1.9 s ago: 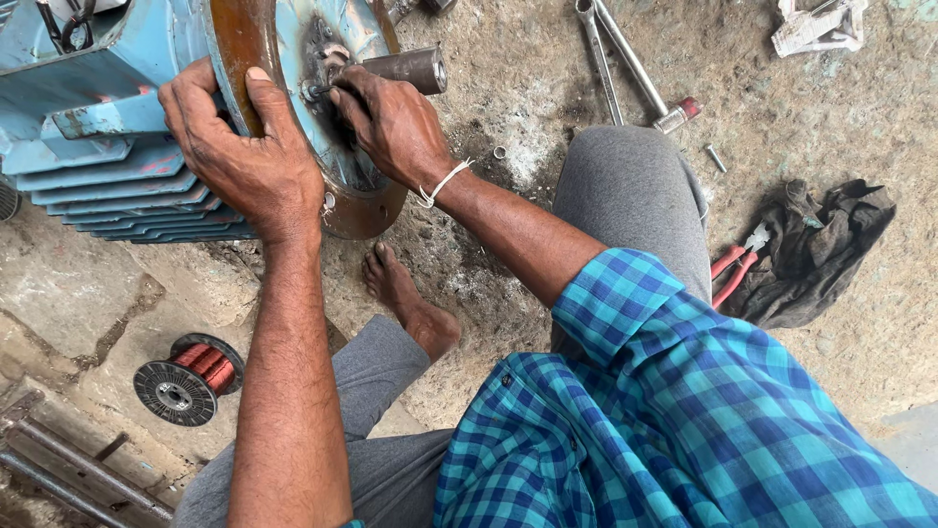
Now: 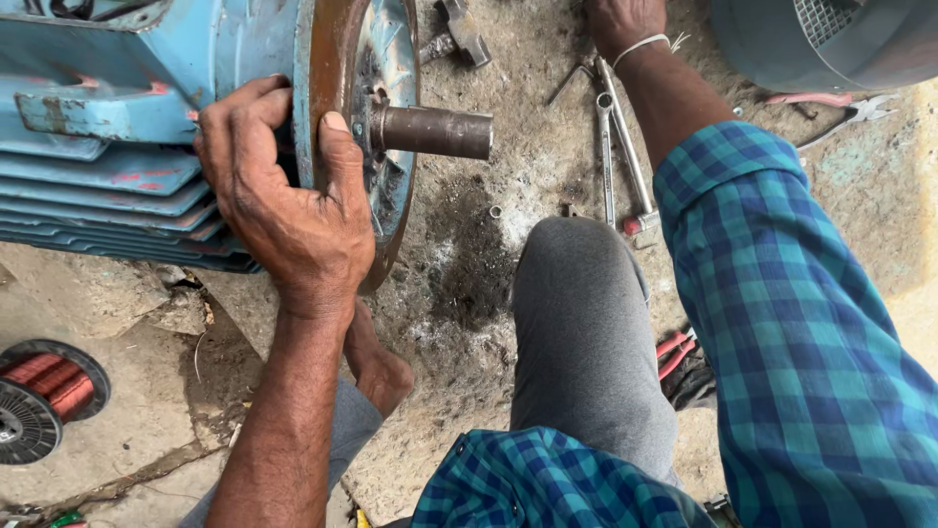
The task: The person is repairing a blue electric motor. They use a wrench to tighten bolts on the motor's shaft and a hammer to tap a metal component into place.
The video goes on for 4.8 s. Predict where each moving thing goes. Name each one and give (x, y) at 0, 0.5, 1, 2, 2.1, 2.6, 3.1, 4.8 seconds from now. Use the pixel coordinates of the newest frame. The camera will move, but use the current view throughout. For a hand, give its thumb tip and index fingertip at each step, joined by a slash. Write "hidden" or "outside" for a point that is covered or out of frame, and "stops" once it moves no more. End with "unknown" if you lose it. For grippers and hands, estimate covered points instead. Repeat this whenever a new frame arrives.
metal hex key wrench: hidden (490, 27) hidden hidden hidden (368, 113) hidden hidden
left hand: (333, 121)/(306, 112) (333, 108)/(303, 102) (329, 113)/(296, 111) (326, 106)/(285, 98) (325, 106)/(286, 98) (330, 106)/(280, 92) (332, 105)/(266, 92) (300, 53)/(294, 51)

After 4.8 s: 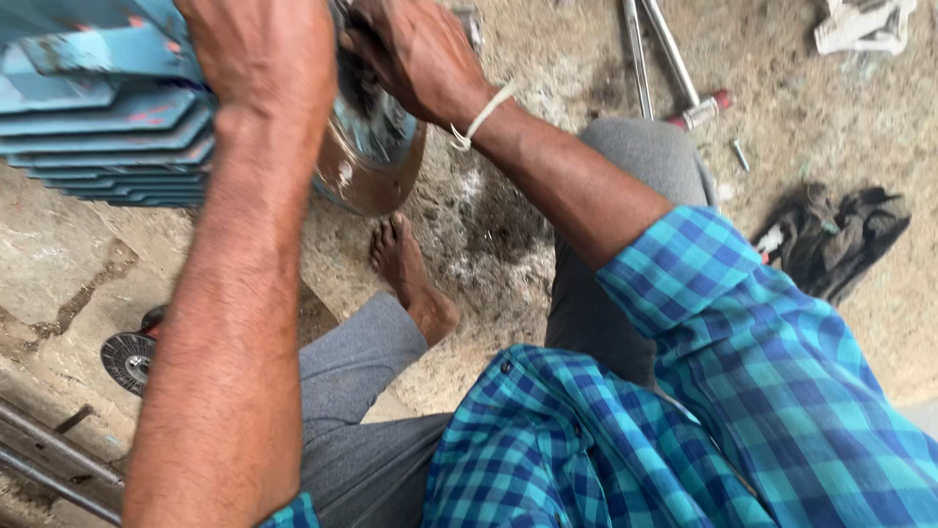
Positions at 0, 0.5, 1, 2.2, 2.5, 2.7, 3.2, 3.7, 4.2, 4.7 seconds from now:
small red-faced mallet with steel handle: (676, 62) (676, 62) (676, 62) (517, 101) (412, 138) (448, 100) (466, 93) (406, 141) (421, 107) (533, 113)
left hand: outside (321, 55)/(298, 34) (298, 49)/(281, 29) (321, 39)/(298, 17) (325, 40)/(297, 15) (322, 40)/(297, 16) (325, 37)/(295, 19) (328, 32)/(289, 25) (327, 34)/(283, 25) (325, 32)/(290, 0)
right hand: (352, 39)/(364, 15) (336, 46)/(337, 22) unknown

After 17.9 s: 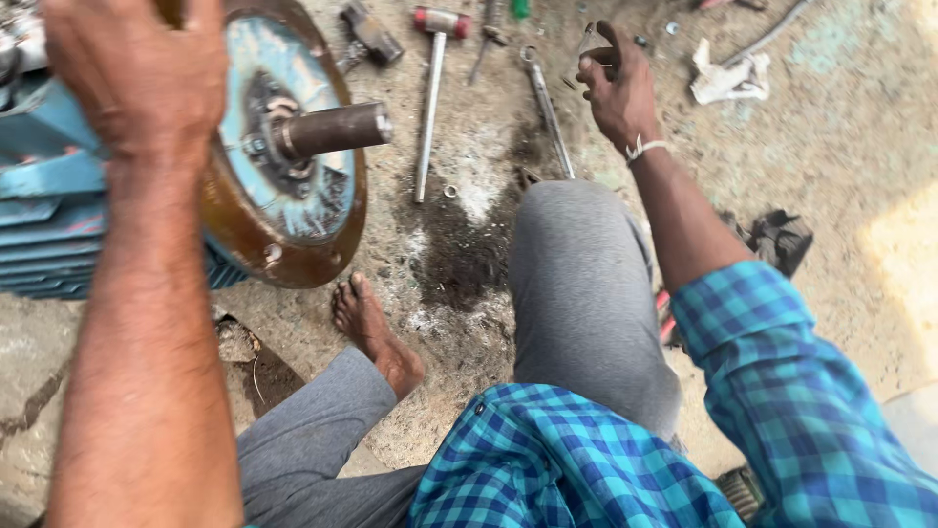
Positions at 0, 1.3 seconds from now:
left hand: outside (340, 462)/(330, 448)

